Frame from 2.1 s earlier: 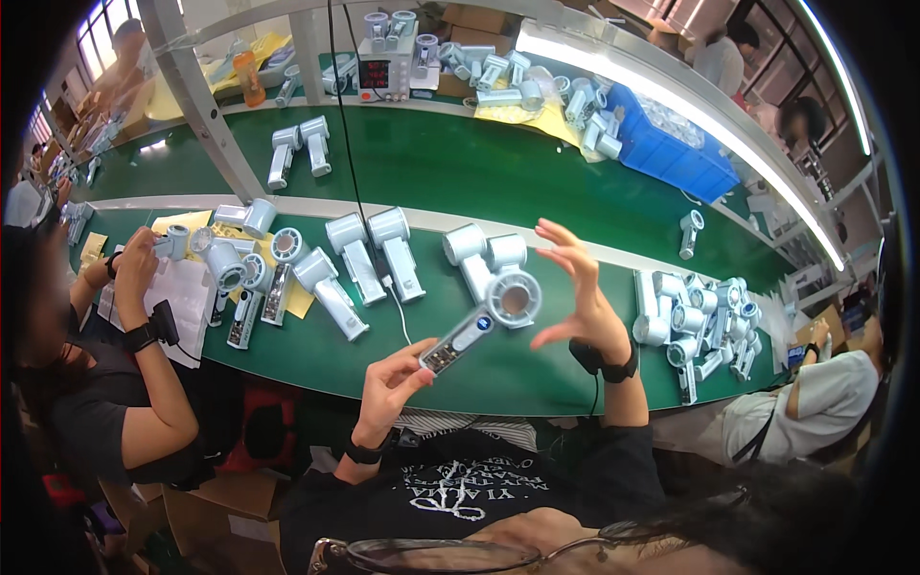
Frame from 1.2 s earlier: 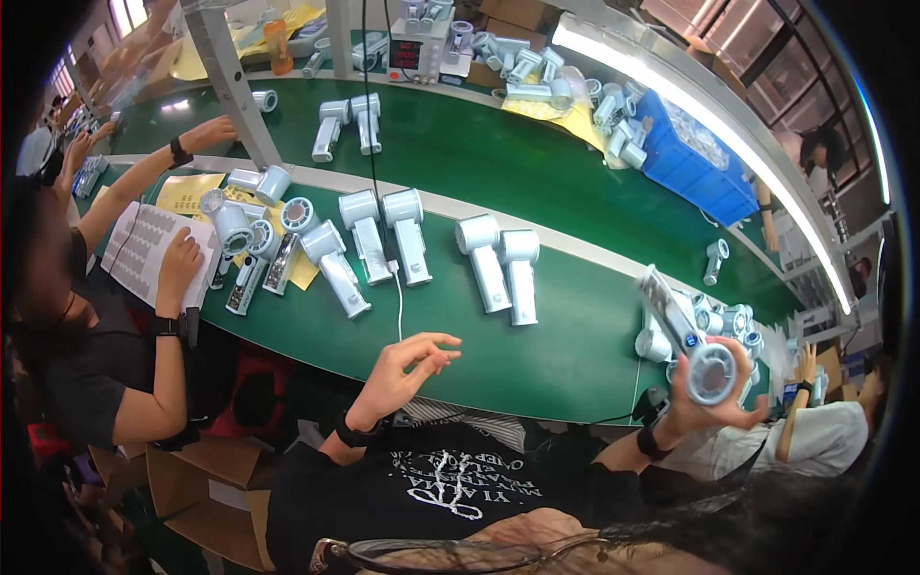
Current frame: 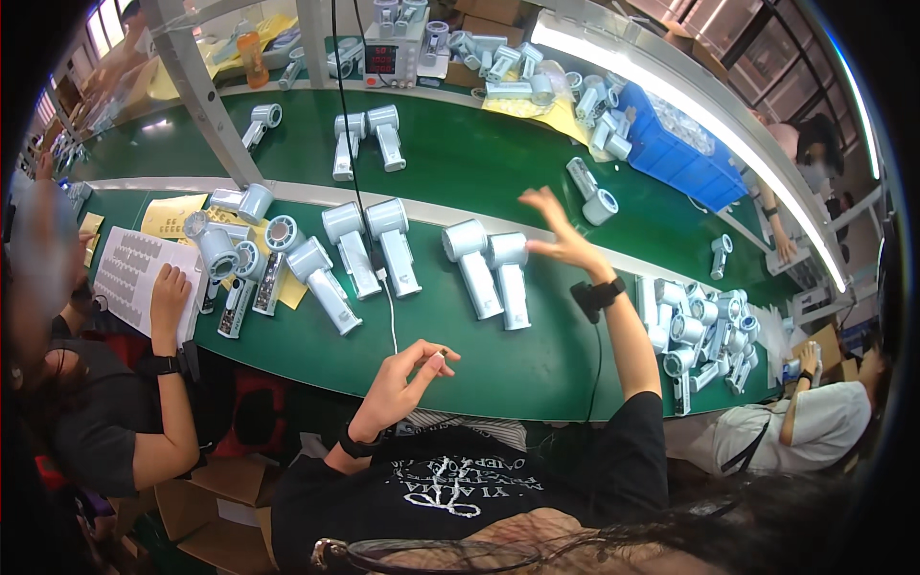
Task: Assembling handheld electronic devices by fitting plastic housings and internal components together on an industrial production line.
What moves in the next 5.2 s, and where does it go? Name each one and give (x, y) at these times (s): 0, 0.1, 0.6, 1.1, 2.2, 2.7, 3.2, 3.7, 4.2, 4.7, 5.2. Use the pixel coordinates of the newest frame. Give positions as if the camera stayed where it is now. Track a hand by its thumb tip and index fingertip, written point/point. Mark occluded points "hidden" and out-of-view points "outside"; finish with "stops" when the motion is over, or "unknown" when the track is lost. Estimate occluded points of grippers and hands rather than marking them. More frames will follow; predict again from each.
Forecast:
light blue handheld fan: (510, 275) (510, 275) (550, 315) (550, 328) (536, 372) (559, 389) (740, 424) (602, 189) (605, 198) stops
light blue handheld fan: (346, 144) (346, 144) (346, 144) (346, 144) (346, 144) (346, 144) (346, 144) (346, 144) (346, 144) (520, 188) (515, 290)
light blue handheld fan: (387, 135) (387, 135) (387, 135) (387, 135) (387, 135) (387, 135) (387, 135) (387, 135) (387, 135) (553, 184) (553, 296)
white charging cable: (392, 319) (395, 318) (416, 333) (412, 332) (400, 317) (407, 327) (396, 320) (396, 319) (395, 317) (391, 328) (383, 323)
left hand: (437, 356)/(446, 363) (442, 357)/(450, 362) (497, 365)/(491, 358) (485, 363)/(481, 354) (443, 378)/(449, 374) (449, 393)/(452, 393) (451, 380)/(457, 378) (450, 379)/(459, 375) (451, 380)/(460, 375) (446, 390)/(453, 382) (438, 384)/(447, 377)
right hand: (529, 238)/(538, 197) (514, 263)/(512, 224) (570, 282)/(574, 279) (568, 292)/(580, 292) (533, 371)/(574, 318) (574, 411)/(653, 355) (778, 431)/(793, 332) (599, 176)/(623, 167) (495, 191)/(523, 179) (527, 206)/(545, 193) (524, 269)/(546, 260)

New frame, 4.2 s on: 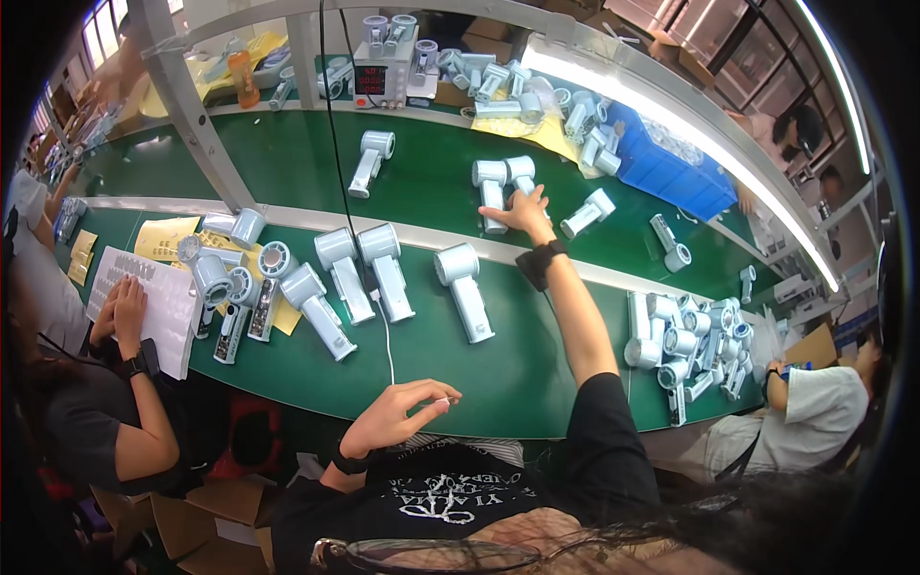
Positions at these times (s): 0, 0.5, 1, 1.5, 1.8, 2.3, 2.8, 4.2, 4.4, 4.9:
light blue handheld fan: (490, 191) (514, 208) (510, 315) stops
light blue handheld fan: (523, 178) (546, 202) (544, 321) stops
light blue handheld fan: (371, 160) (371, 160) (371, 160) (428, 166) (428, 183) (537, 389) (543, 390) (550, 409) (558, 445) (735, 458)
white charging cable: (388, 345) (385, 356) (377, 352) (384, 343) (375, 334) (405, 360) (407, 359) (417, 357) (425, 358) (410, 360)
left hand: (447, 405)/(455, 400) (442, 416)/(449, 408) (434, 410)/(443, 402) (419, 399)/(426, 393) (416, 378)/(421, 380) (481, 394)/(479, 396) (484, 394)/(483, 398) (463, 425)/(461, 423) (465, 436)/(462, 435) (463, 431)/(457, 432)
right hand: (485, 212)/(512, 198) (516, 226)/(535, 212) (515, 292)/(537, 282) (415, 170)/(432, 176) (442, 188)/(435, 195) (525, 324)/(503, 318) (539, 331)/(514, 326) (531, 419)/(559, 350) (543, 436)/(584, 365) (757, 413)/(807, 391)

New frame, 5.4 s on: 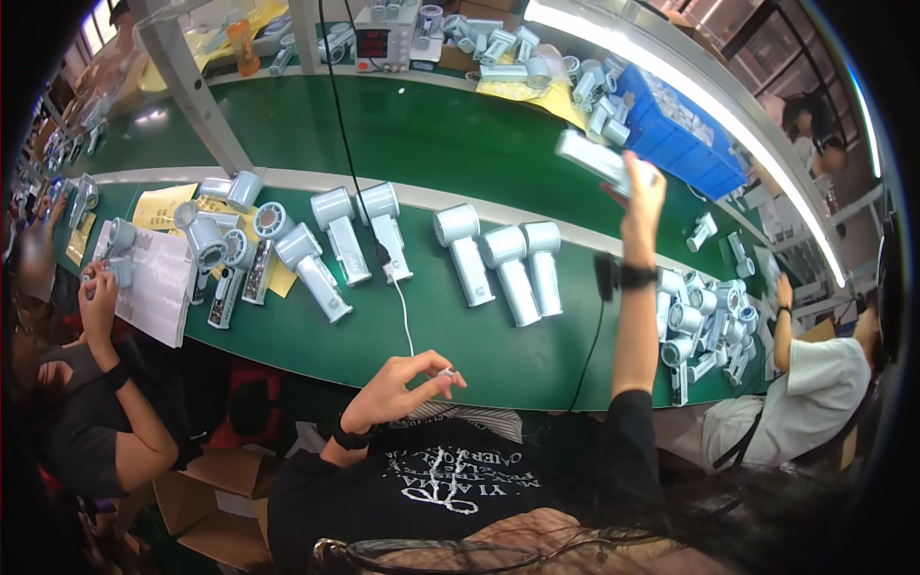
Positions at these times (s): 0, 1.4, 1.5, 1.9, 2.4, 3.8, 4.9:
light blue handheld fan: (543, 264) (576, 329) (574, 333) (558, 317) (542, 316) (508, 333) (749, 361)
light blue handheld fan: (604, 164) (737, 293) stops
white charging cable: (405, 319) (434, 337) (427, 339) (392, 341) (389, 345) (380, 314) (376, 298)
left hand: (449, 382)/(452, 382) (520, 370)/(524, 360) (511, 368)/(515, 358) (481, 352)/(483, 348) (471, 354)/(473, 348) (450, 355)/(436, 345) (427, 347)/(422, 362)
right hand: (632, 161)/(640, 163) (596, 295)/(597, 291) (594, 294)/(595, 292) (578, 287)/(602, 291) (559, 285)/(585, 288) (517, 352)/(553, 292) (756, 350)/(746, 265)

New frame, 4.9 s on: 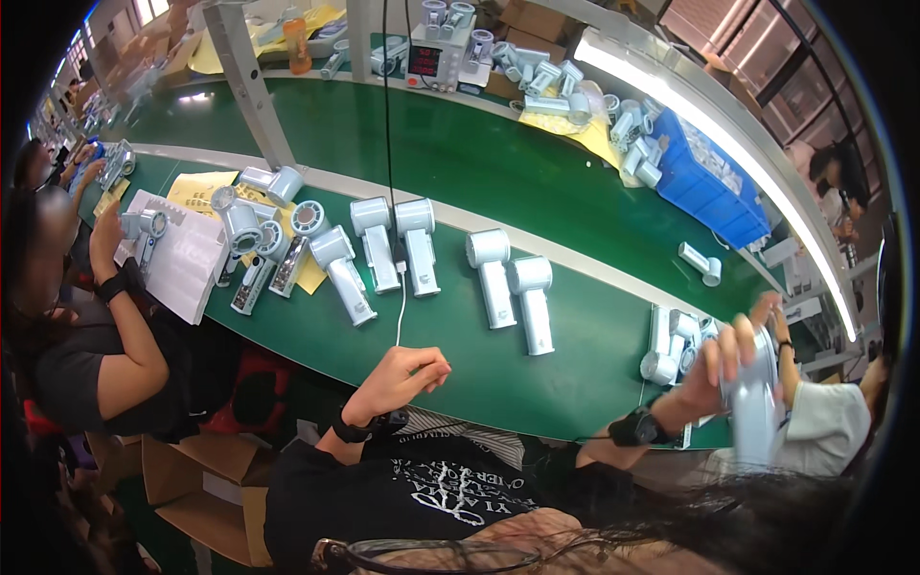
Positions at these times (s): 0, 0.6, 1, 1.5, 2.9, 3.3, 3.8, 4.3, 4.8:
light blue handheld fan: (533, 302) (533, 302) (562, 303) (570, 373) (563, 375) (553, 399) (550, 418) stops
light blue handheld fan: (752, 395) (714, 300) stops
white charging cable: (401, 309) (404, 306) (417, 320) (434, 352) (428, 341) (426, 334) stops
left hand: (445, 362)/(438, 377) (456, 356)/(457, 361) (494, 363)/(495, 355) (507, 387)/(516, 376) (472, 393)/(469, 396) (455, 380)/(446, 392) (460, 387)/(442, 401) (461, 390)/(444, 400) (463, 382)/(444, 395)
right hand: (761, 390)/(758, 308) (564, 223)/(590, 201) (559, 281)/(564, 261) (596, 333)/(589, 321) (571, 369)/(606, 340) (527, 404)/(592, 356) (525, 419)/(593, 392) (524, 422)/(597, 397) (527, 419)/(599, 397)

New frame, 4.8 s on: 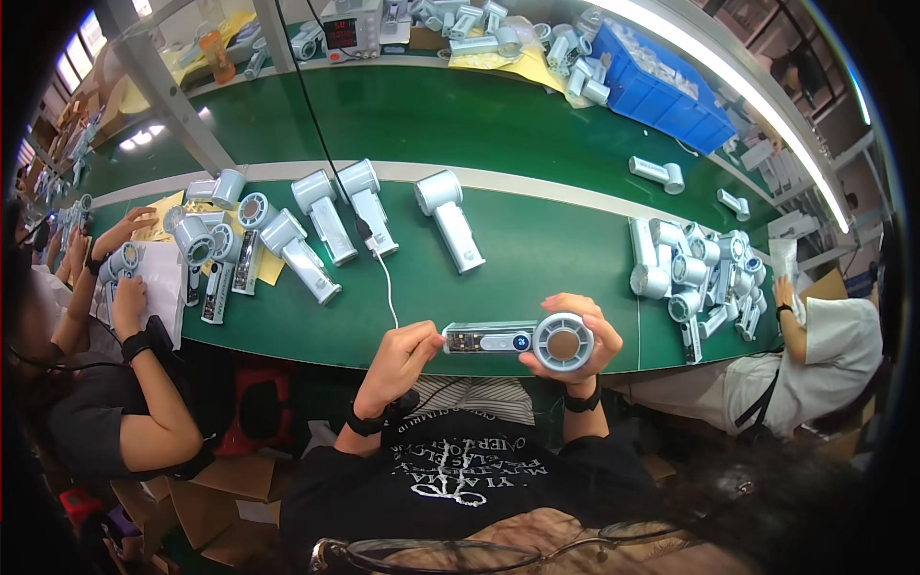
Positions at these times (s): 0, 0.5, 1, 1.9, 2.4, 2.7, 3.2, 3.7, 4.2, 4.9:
light blue handheld fan: (448, 217) (448, 217) (448, 217) (448, 217) (448, 217) (456, 219) (497, 275) (504, 274) (496, 282) (493, 297)
light blue handheld fan: (522, 341) (522, 345) (749, 361) (532, 124) (626, 146) stops
white charging cable: (390, 290) (386, 291) (381, 283) (367, 282) (368, 277) (364, 278) (378, 295) (375, 297) (366, 285) (369, 282)
left hand: (440, 335)/(426, 352) (444, 344)/(427, 362) (406, 330)/(399, 351) (413, 318)/(413, 337) (399, 318)/(402, 333) (417, 319)/(412, 322) (459, 330)/(450, 327) (451, 330)/(446, 325) (429, 326)/(429, 329) (423, 325)/(421, 335)
right hand: (514, 358)/(584, 317) (514, 366)/(582, 323) (761, 348)/(742, 278) (567, 132)/(602, 121) (461, 185)/(459, 148) (455, 203)/(466, 179) (526, 242)/(523, 225) (535, 248)/(540, 228) (526, 272)/(547, 232) (508, 313)/(540, 252)

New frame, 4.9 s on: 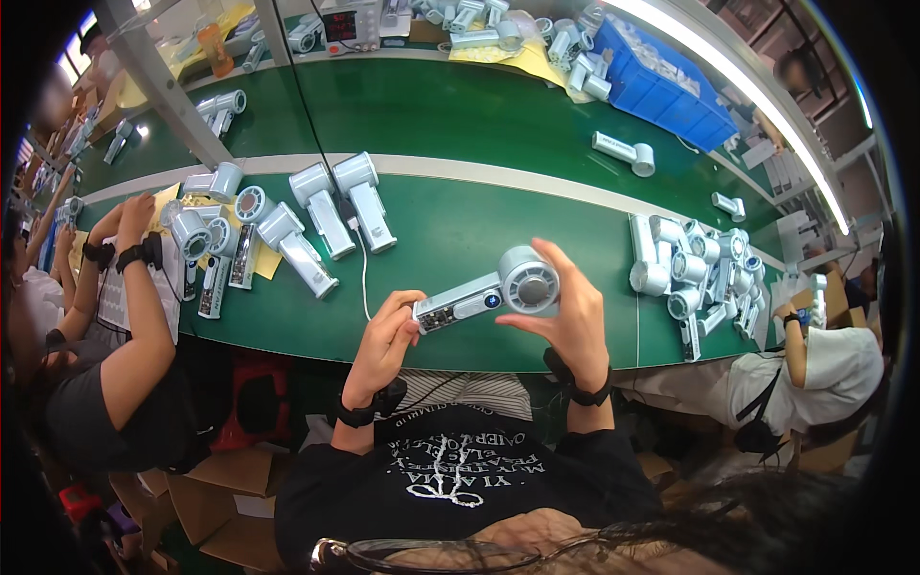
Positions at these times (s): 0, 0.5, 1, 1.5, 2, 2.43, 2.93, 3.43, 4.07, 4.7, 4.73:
light blue handheld fan: (490, 292) (547, 354) (732, 382) (599, 167) (536, 250) (512, 158) (544, 126) (565, 127) (572, 137) (576, 129) (576, 129)
white charging cable: (365, 276) (383, 291) (359, 277) (363, 280) (379, 286) (363, 268) (363, 268) (363, 266) (359, 271) (359, 264) (351, 265)
left hand: (420, 319)/(418, 330) (435, 335)/(432, 358) (425, 316)/(414, 336) (426, 323)/(416, 342) (477, 341)/(449, 334) (437, 306)/(420, 319) (436, 313)/(420, 321) (432, 319)/(423, 327) (434, 327)/(423, 331) (403, 323)/(396, 333) (394, 324)/(388, 335)
right hand: (505, 308)/(538, 247) (549, 364)/(669, 342) (765, 398)/(796, 318) (628, 160)/(630, 142) (548, 265)/(617, 220) (528, 184)/(532, 144) (572, 146)/(564, 115) (568, 136)/(563, 118) (582, 150)/(574, 132) (346, 116)/(391, 85) (334, 121)/(379, 87)

